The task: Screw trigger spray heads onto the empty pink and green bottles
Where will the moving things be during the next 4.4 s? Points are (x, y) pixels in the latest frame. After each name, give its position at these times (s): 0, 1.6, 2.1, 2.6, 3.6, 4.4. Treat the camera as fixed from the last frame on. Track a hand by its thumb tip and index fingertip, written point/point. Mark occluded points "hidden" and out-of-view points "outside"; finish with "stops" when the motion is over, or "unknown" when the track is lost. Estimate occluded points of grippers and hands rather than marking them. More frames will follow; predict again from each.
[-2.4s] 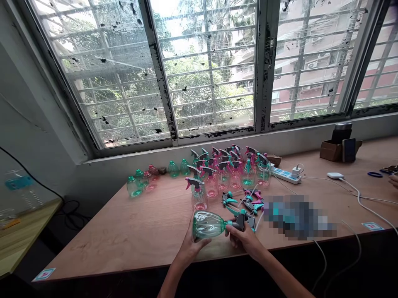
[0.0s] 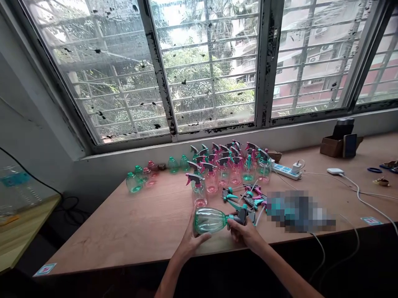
right hand: (229, 220)/(230, 219) (233, 216)/(237, 224) (233, 217)/(235, 223) (232, 215)/(233, 219) (231, 214)/(232, 217) (228, 217)/(229, 216)

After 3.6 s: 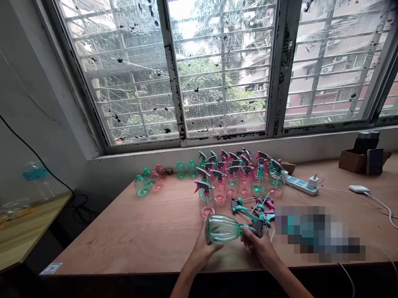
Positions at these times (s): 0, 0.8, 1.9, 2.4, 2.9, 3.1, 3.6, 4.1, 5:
left hand: (226, 245)/(212, 212) (220, 232)/(214, 213) (220, 234)/(210, 210) (219, 236)/(209, 211) (222, 242)/(210, 212) (224, 240)/(213, 213) stops
right hand: (243, 227)/(244, 230) (241, 230)/(241, 228) (240, 228)/(240, 240) (239, 228)/(240, 247) (244, 227)/(243, 241) (244, 226)/(243, 237) (245, 226)/(247, 235) stops

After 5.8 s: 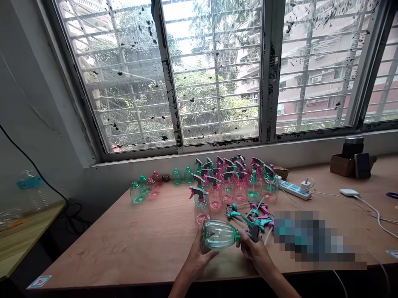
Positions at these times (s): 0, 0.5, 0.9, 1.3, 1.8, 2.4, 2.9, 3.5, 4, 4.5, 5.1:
left hand: (218, 252)/(206, 218) (218, 249)/(209, 219) (220, 252)/(209, 219) (219, 251)/(211, 220) (218, 248)/(210, 220) (219, 249)/(208, 218) (219, 247)/(212, 221) (220, 248)/(211, 221) (221, 250)/(207, 218) (220, 249)/(204, 217) (216, 244)/(206, 224)

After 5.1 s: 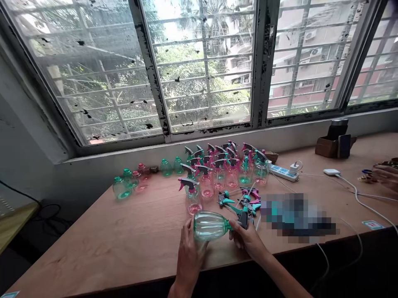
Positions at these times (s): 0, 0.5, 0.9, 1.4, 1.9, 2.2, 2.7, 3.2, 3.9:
green plastic bottle: (210, 226) (212, 230) (214, 228) (206, 238) (219, 240) (250, 210) (226, 202) (214, 202) (210, 200)
teal and grey spray head: (243, 219) (244, 223) (246, 224) (243, 229) (252, 220) (287, 214) (241, 195) (213, 182) (206, 180)
left hand: (208, 237)/(196, 217) (204, 240)/(196, 223) (203, 239)/(197, 226) (197, 233)/(194, 217) (211, 258)/(204, 224) (228, 210)/(218, 203) unknown
right hand: (229, 220)/(233, 234) (232, 220)/(237, 236) (233, 222)/(237, 238) (225, 236)/(228, 241) (242, 221)/(245, 233) (274, 215)/(275, 210) (236, 199)/(238, 197) (208, 188)/(218, 192) (242, 209)/(239, 209)

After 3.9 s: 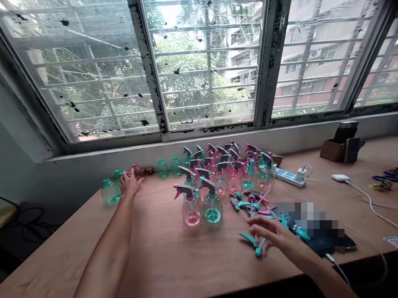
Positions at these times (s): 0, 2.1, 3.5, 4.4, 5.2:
pink plastic bottle: (130, 183) (190, 271) outside (192, 231) (196, 253)
pink and grey spray head: hidden (262, 228) (260, 289) (229, 244) (235, 260)
left hand: (142, 174)/(137, 170) (207, 284)/(190, 234) outside/(133, 248) (182, 247)/(178, 220) (188, 262)/(186, 247)
right hand: (253, 226)/(248, 224) (261, 237)/(264, 214) outside/(231, 278) (219, 233)/(218, 234) (222, 260)/(222, 252)

